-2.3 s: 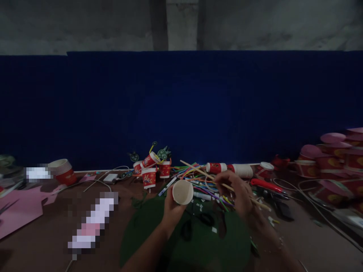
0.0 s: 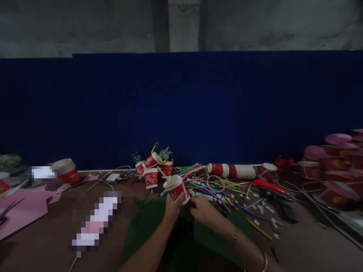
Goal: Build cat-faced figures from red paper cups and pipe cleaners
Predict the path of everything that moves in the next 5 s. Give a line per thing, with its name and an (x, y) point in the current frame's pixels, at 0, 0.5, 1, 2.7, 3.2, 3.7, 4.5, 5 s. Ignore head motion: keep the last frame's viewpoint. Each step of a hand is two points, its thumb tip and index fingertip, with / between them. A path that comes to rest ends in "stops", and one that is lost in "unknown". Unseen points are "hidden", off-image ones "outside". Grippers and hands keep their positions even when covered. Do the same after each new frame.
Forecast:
red paper cup: (177, 190) (185, 191) (195, 197) (164, 181) (179, 185) (182, 186) (182, 186) (172, 182)
wooden stick: (200, 188) (200, 180) (202, 190) (193, 212) (196, 184) (206, 183) (206, 182) (198, 178)
left hand: (184, 192)/(185, 190) (195, 202)/(190, 189) (204, 212)/(198, 189) (164, 182)/(174, 184) (175, 183)/(189, 187) (179, 185)/(194, 191) (181, 186)/(194, 192) (177, 185)/(179, 183)
right hand: (191, 210)/(187, 214) (197, 181)/(196, 180) (204, 188)/(200, 180) (221, 233)/(223, 237) (187, 197)/(193, 202) (188, 197)/(189, 200) (188, 197)/(190, 201) (190, 197)/(192, 200)

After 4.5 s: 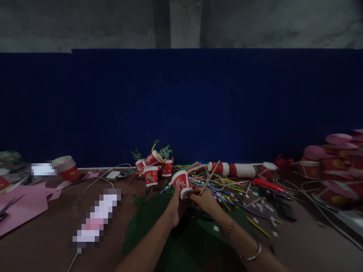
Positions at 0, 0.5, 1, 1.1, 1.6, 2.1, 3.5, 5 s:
red paper cup: (182, 184) (172, 180) (171, 184) (171, 185) (175, 192) stops
wooden stick: (208, 180) (199, 176) (199, 203) (200, 204) (208, 208) stops
bunch of orange straws: hidden hidden hidden hidden hidden hidden (202, 193) (196, 200)
left hand: (181, 184)/(194, 190) (177, 183)/(179, 181) unknown
right hand: (188, 195)/(190, 199) (190, 195)/(192, 198) (205, 202)/(205, 203) (207, 196)/(206, 198) (202, 178)/(200, 178) (201, 177)/(201, 179) (213, 171)/(214, 178) (228, 179)/(224, 181)

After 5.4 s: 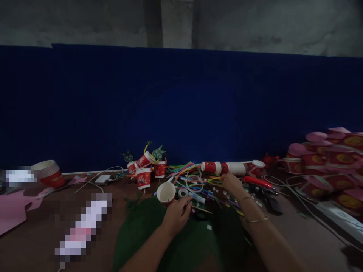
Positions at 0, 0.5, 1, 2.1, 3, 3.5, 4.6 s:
bunch of orange straws: (189, 202) (189, 203) (195, 207) (185, 202) (183, 203) (182, 204) (182, 201)
left hand: (190, 204)/(194, 198) (188, 197)/(193, 196) (194, 201)/(202, 212) (188, 195)/(189, 202) unknown
right hand: (224, 181)/(221, 182) (200, 173)/(201, 175) (189, 179)/(186, 183) unknown

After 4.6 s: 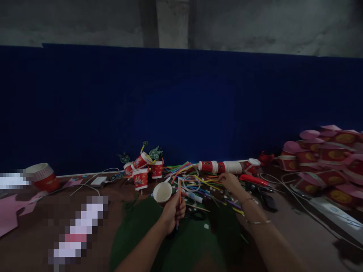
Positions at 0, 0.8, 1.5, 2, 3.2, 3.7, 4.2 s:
left hand: (180, 191)/(185, 196) (181, 191)/(186, 197) (180, 191)/(187, 197) (183, 193)/(186, 200) (187, 194)/(191, 201) (182, 192)/(186, 196) (186, 196)/(189, 200)
right hand: (224, 179)/(218, 180) (208, 166)/(207, 166) (184, 186)/(187, 188) (182, 188)/(182, 185) (193, 176)/(194, 174) (182, 215)/(175, 213) (189, 182)/(186, 180)

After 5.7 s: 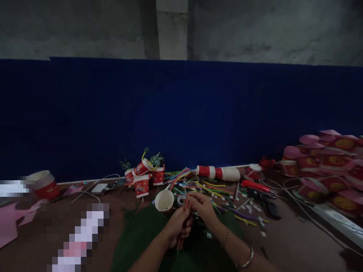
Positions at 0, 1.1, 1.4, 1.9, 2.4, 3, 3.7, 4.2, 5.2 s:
bunch of orange straws: (184, 221) (183, 225) (182, 225) (182, 225) (182, 224) (172, 217) (175, 219) stops
small tape roll: (181, 200) (181, 200) (181, 200) (181, 200) (181, 200) (182, 200) (186, 201) (186, 201) (187, 205)
left hand: (190, 205)/(193, 211) (190, 205)/(194, 213) (189, 202)/(191, 211) (189, 202)/(191, 211) (188, 201)/(188, 213) (175, 193)/(176, 201) (187, 200)/(186, 198) (182, 198)/(182, 202) (187, 202)/(186, 202)
right hand: (188, 197)/(185, 196) (189, 199)/(184, 196) (189, 200)/(183, 197) (189, 201)/(183, 196) (191, 200)/(183, 194) (184, 203)/(182, 201) (188, 202)/(186, 206) (189, 203)/(187, 208) (188, 205)/(189, 212)

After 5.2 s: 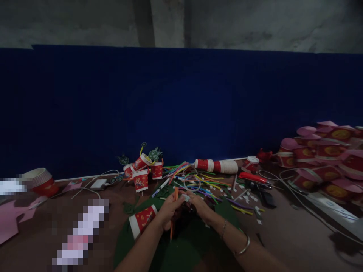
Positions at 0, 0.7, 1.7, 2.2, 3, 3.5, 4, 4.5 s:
right hand: (186, 198)/(188, 204) (188, 201)/(189, 204) (186, 200)/(184, 201) (187, 196)/(184, 185) stops

